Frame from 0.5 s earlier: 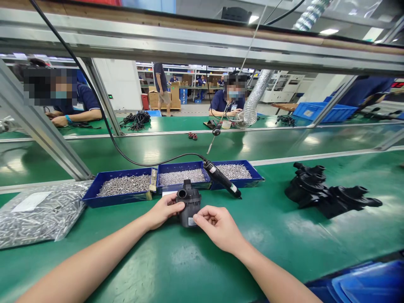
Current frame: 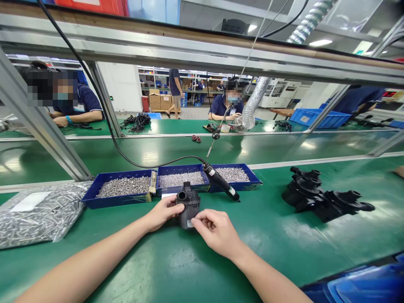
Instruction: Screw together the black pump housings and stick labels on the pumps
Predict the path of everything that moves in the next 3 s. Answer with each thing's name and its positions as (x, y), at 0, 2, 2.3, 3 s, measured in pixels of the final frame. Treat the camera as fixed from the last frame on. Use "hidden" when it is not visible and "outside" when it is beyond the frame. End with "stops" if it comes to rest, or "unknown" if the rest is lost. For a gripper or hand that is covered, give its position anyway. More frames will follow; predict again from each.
white label backing sheet: (168, 197) hidden (185, 205) (183, 201)

